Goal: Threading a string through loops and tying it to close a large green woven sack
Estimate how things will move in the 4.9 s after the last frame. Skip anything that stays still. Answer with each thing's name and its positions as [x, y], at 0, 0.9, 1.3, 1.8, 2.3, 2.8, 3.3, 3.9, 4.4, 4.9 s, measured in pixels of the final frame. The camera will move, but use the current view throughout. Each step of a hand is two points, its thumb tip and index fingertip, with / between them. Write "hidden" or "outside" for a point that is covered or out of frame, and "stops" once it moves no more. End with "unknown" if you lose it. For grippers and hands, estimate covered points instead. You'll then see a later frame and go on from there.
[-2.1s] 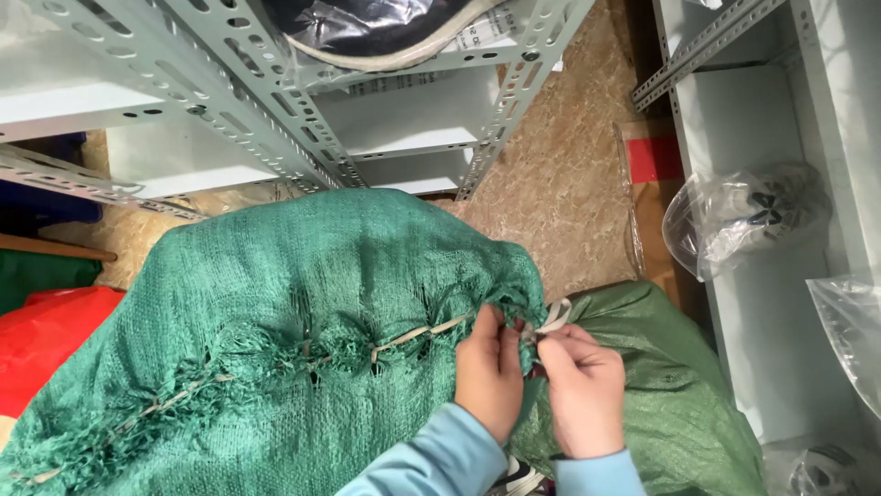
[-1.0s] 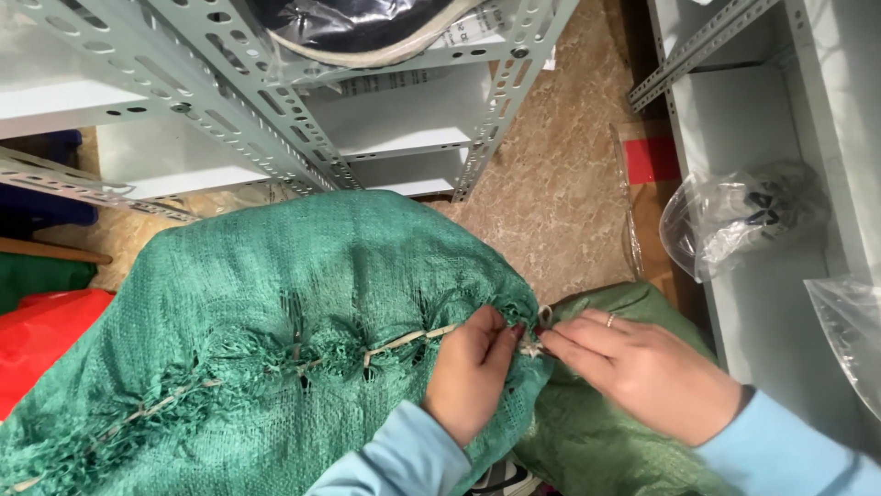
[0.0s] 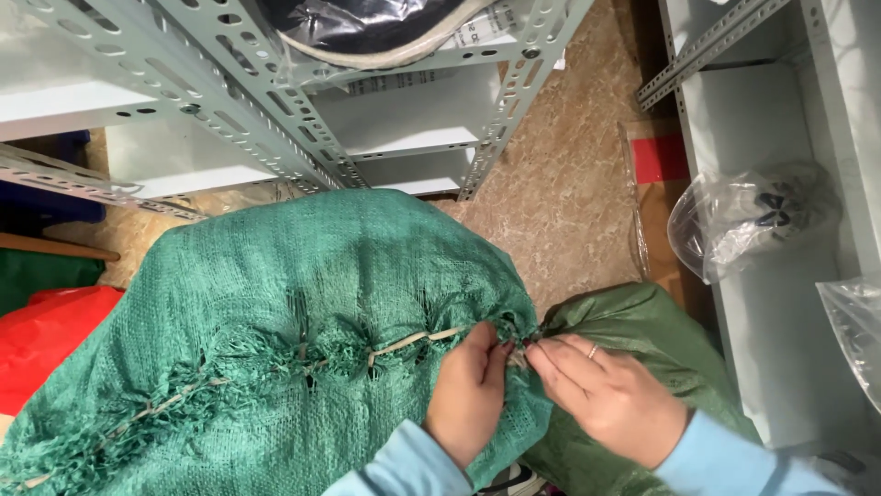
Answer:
beige string: [518, 357] [532, 368] [521, 369] [524, 369] [525, 360] [540, 366] [551, 366] [547, 371] stops
left hand: [508, 343]/[496, 359] [514, 356]/[500, 374] [507, 355]/[495, 371] [507, 346]/[499, 367] [511, 344]/[506, 372] [523, 356]/[529, 377] [536, 365]/[538, 382] [533, 384]/[536, 392] [532, 385]/[545, 382] [531, 392]/[538, 384]
right hand: [546, 378]/[532, 348] [576, 358]/[569, 339] [535, 384]/[551, 350] [534, 380]/[542, 376] [545, 356]/[550, 389] [581, 366]/[581, 378] [586, 399]/[580, 389] [550, 396]/[547, 375] [569, 400]/[577, 386] [554, 393]/[547, 376]

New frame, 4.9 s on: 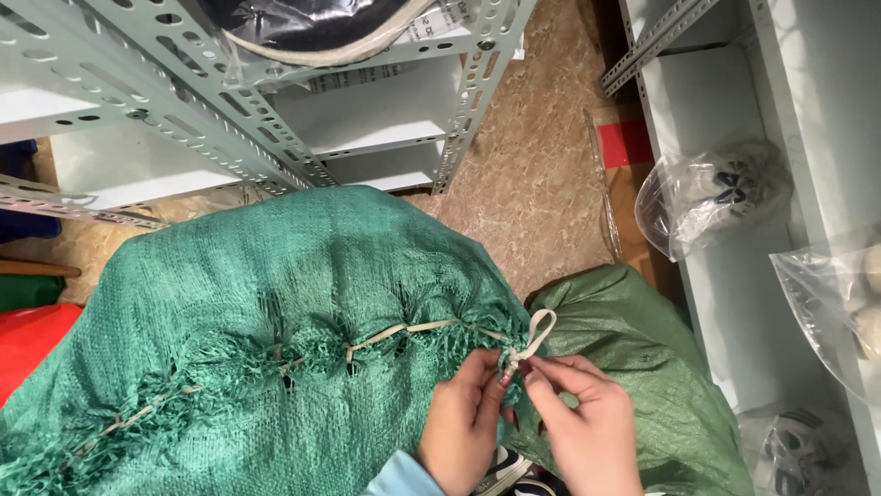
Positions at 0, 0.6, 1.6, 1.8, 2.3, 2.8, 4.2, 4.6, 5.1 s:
beige string: [519, 355] [515, 356] [511, 332] [518, 337] [527, 336] [522, 358] [485, 405] [475, 401] [493, 403]
left hand: [506, 377]/[512, 368] [494, 369]/[503, 360] [486, 346]/[497, 320] [491, 364]/[497, 332] [551, 347]/[520, 332] [494, 330]/[480, 345] [473, 431]/[475, 451] [466, 423]/[471, 436] [491, 454]/[492, 448]
right hand: [528, 375]/[522, 360] [574, 374]/[569, 345] [530, 342]/[533, 344] [524, 357]/[508, 356] [513, 390]/[531, 369] [513, 382]/[542, 353] [497, 416]/[510, 401] [500, 423]/[491, 385] [511, 423]/[516, 385]

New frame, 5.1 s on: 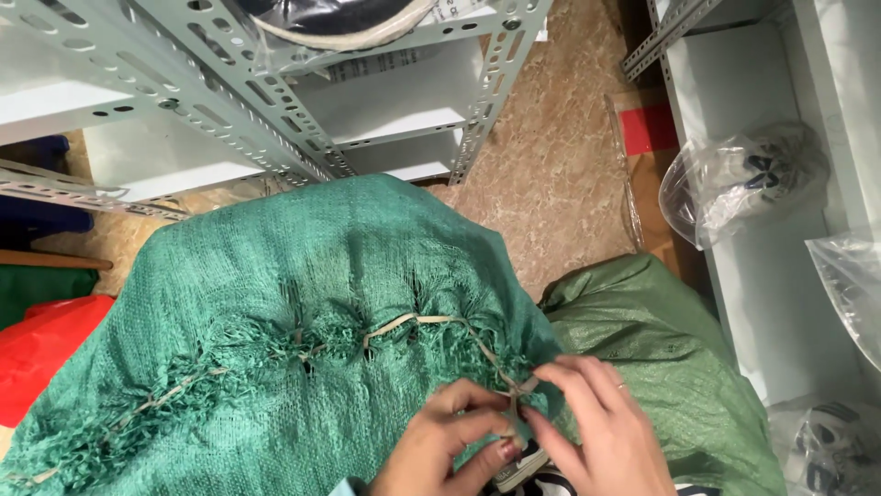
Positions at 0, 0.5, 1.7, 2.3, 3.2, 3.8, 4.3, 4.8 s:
beige string: [515, 393] [528, 288] [525, 327] [534, 337] [520, 352] [508, 359] [539, 349] [531, 356]
large teal-green woven sack: [292, 340] [294, 326] [368, 289] [367, 292] [366, 297] [363, 299] [354, 301] [367, 301]
left hand: [513, 443]/[514, 438] [503, 276]/[512, 254] [526, 375]/[522, 313] [517, 324]/[516, 323] [511, 357]/[512, 357] [499, 360]/[507, 361] [530, 355]/[531, 343] [514, 354]/[522, 361]
right hand: [533, 414]/[537, 374] [552, 309]/[537, 305] [555, 314]/[530, 327] [556, 319]/[542, 340] [542, 332]/[532, 337] [531, 339]/[522, 341] [568, 325]/[550, 319] [552, 330]/[546, 338]

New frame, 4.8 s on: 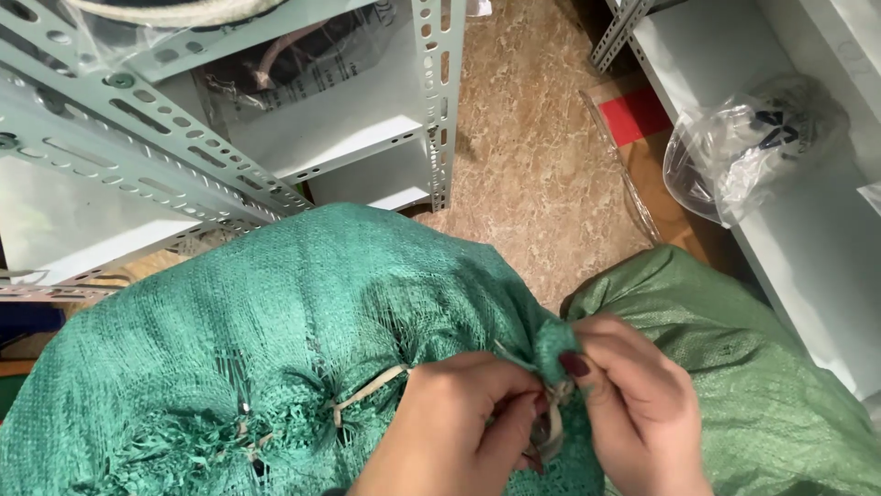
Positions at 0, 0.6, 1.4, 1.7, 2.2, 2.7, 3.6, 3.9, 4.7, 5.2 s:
beige string: [555, 404] [557, 404] [543, 373] [552, 376] [549, 371] [548, 358] [521, 366] [523, 400] [537, 377] [527, 375]
left hand: [530, 405]/[544, 413] [545, 408]/[541, 414] [538, 399]/[528, 385] [550, 398]/[543, 385] [552, 393]/[541, 378] [546, 378]/[541, 368] [523, 407]/[525, 383] [513, 422]/[508, 405] [506, 406]/[533, 385] [499, 403]/[526, 389]
right hand: [578, 360]/[572, 371] [584, 365]/[567, 359] [579, 381]/[606, 364] [569, 419]/[570, 384] [565, 420]/[562, 382] [563, 405]/[559, 366] [531, 416]/[532, 401] [552, 424]/[556, 376] [560, 404]/[556, 365] [543, 401]/[534, 370]

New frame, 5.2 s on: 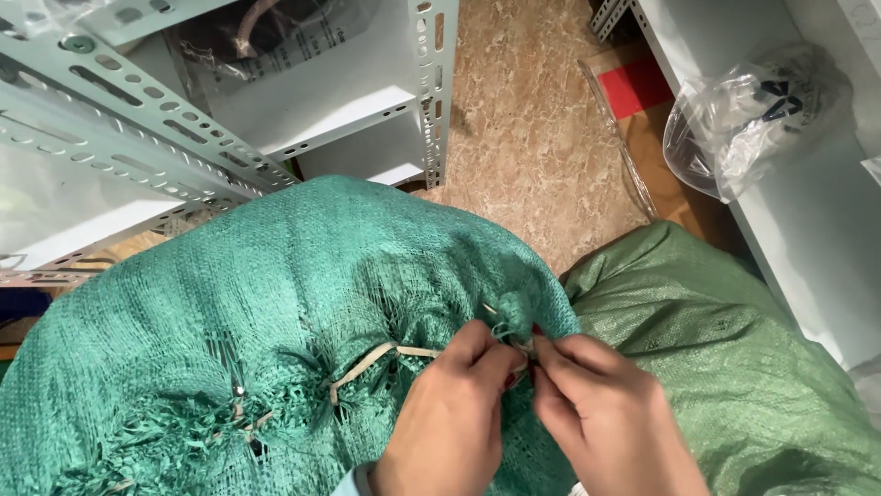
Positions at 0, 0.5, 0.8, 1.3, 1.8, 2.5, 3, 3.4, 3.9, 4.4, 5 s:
beige string: [524, 351] [533, 354] [516, 388] [525, 370] [505, 381] [534, 350] [540, 363] [554, 364] [549, 374] [535, 364] [522, 360]
large teal-green woven sack: [300, 346] [302, 342] [305, 342] [308, 340] [299, 345] [294, 342] [286, 349] [280, 353] stops
left hand: [497, 379]/[524, 365] [530, 368]/[527, 376] [556, 345]/[520, 321] [552, 320]/[532, 339] [514, 306]/[514, 309] [526, 327]/[513, 373] [532, 322]/[495, 372] [549, 319]/[495, 375] [550, 320]/[496, 376] [538, 316]/[497, 369] [505, 324]/[495, 388]
right hand: [541, 376]/[532, 346] [550, 396]/[566, 328] [533, 368]/[530, 326] [518, 411]/[541, 416] [515, 420]/[516, 424] [550, 383]/[555, 378] [576, 386]/[569, 376] [630, 396]/[569, 345] [598, 385]/[588, 388] [545, 377]/[548, 378] [577, 359]/[567, 345]

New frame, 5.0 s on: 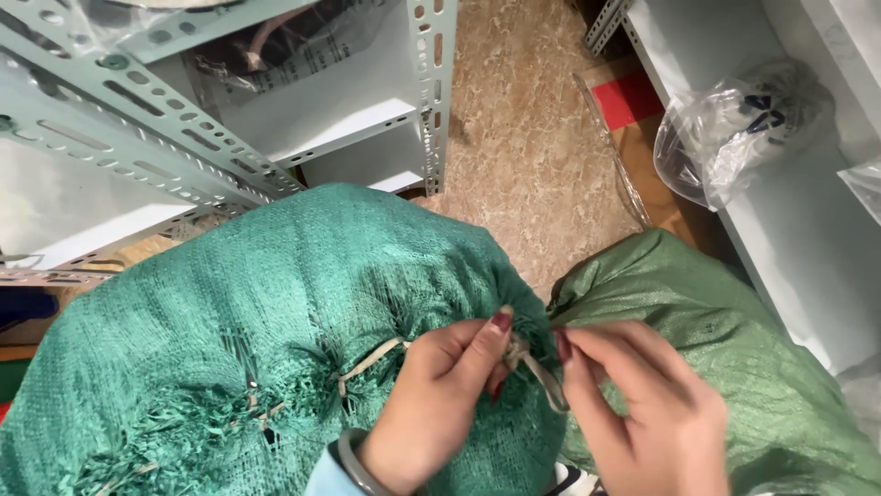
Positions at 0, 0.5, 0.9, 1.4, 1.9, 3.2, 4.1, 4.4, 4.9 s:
beige string: [522, 353] [533, 352] [525, 339] [521, 322] [532, 329] [529, 340] [525, 343] [503, 322] [525, 328]
left hand: [506, 320]/[497, 379] [528, 318]/[499, 375] [524, 304]/[502, 359] [514, 290]/[499, 345] [525, 303]/[508, 358] [518, 302]/[505, 362] [523, 305]/[503, 358] [504, 285]/[501, 318] [524, 287]/[504, 319]
right hand: [572, 350]/[563, 337] [548, 373]/[578, 383] [541, 358]/[562, 367] [531, 331]/[543, 352] [549, 332]/[542, 326] [550, 366]/[572, 337] [541, 352]/[541, 345] [497, 397]/[506, 387] [563, 353]/[556, 319]

